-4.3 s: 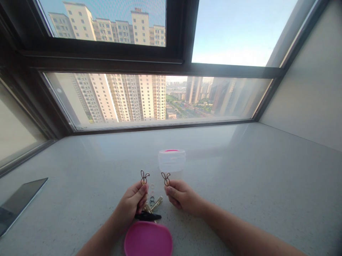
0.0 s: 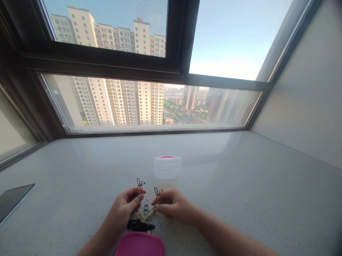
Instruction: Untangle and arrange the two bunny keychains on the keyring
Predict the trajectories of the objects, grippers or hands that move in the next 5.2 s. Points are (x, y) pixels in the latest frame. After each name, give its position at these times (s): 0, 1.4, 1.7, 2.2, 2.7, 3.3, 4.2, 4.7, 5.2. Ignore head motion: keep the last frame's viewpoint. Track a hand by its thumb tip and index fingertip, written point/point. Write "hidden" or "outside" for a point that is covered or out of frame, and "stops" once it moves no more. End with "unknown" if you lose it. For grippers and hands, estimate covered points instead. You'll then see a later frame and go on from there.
right hand: (156, 210)/(152, 205) (157, 215)/(155, 212) (156, 217)/(155, 213) (156, 212)/(152, 208) (158, 216)/(155, 195) (158, 215)/(159, 199) (157, 215)/(156, 206) (157, 213)/(156, 205) (157, 210)/(155, 190)

